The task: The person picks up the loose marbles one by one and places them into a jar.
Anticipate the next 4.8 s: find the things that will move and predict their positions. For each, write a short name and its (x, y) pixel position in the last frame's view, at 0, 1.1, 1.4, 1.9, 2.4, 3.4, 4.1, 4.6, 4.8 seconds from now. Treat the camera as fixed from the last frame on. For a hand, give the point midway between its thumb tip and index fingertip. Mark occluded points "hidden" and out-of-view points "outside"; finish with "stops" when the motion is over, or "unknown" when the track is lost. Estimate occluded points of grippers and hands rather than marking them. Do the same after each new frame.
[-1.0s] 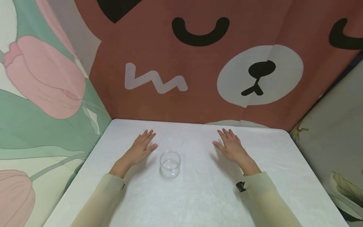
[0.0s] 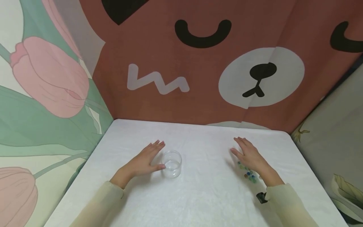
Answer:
yellow glass marble: (261, 177) (261, 177) (261, 177) (261, 177) (261, 177) (261, 176) (256, 169) (248, 164) (243, 162)
left hand: (166, 156) (169, 163) stops
right hand: (234, 144) (251, 159) (256, 165) (259, 170) (260, 172) (262, 178) (258, 172) (250, 165) (245, 164)

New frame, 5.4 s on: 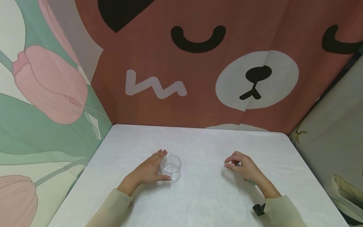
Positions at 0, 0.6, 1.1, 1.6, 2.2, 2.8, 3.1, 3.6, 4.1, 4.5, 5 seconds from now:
yellow glass marble: (226, 163) (214, 160) (207, 159) (200, 158) (187, 158) (179, 160) (176, 160) (173, 162) (172, 166) (170, 170) (170, 170)
right hand: (227, 165) (215, 162) (208, 161) (200, 160) (188, 160) (180, 161) (177, 162) stops

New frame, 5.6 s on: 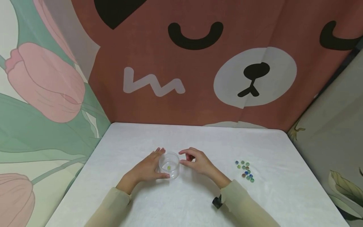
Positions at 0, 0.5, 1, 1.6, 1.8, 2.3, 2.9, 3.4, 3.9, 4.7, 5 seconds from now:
right hand: (181, 158) (189, 159) (198, 159) (210, 160) (215, 160) (229, 159) (243, 156) (248, 162) (247, 164) (248, 162) (244, 161)

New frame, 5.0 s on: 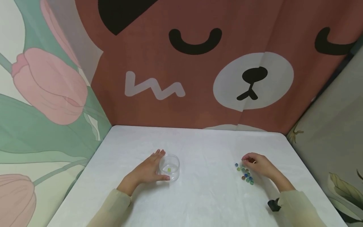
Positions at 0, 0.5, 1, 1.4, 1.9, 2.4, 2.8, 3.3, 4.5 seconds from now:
green glass marble: (243, 161) (234, 159) (223, 156) (213, 156) (198, 156) (185, 159) (177, 161) (172, 161) hidden
right hand: (244, 163) (234, 161) (224, 159) (213, 158) (198, 158) (184, 160) (178, 162) (173, 163) (179, 158)

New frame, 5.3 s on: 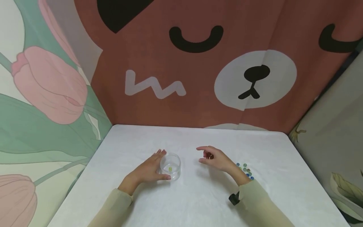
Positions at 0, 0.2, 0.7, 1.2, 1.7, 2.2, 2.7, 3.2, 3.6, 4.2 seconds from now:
green glass marble: (245, 165) (245, 165) (245, 165) (245, 165) (245, 165) (245, 165) (245, 165) (245, 165) (245, 161) (237, 161)
right hand: (199, 156) (204, 156) (217, 155) (231, 155) (239, 156) (246, 162) (246, 166) (247, 166) (247, 163) (238, 162)

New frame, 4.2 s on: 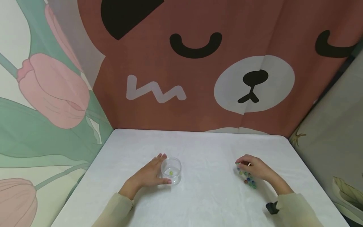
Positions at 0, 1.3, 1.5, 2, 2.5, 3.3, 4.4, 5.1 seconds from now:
green glass marble: (237, 164) (222, 164) (220, 164) (214, 163) (207, 163) (190, 164) (175, 166) (175, 172)
right hand: (239, 165) (224, 166) (222, 166) (216, 165) (208, 164) (191, 166) (176, 168) (175, 164)

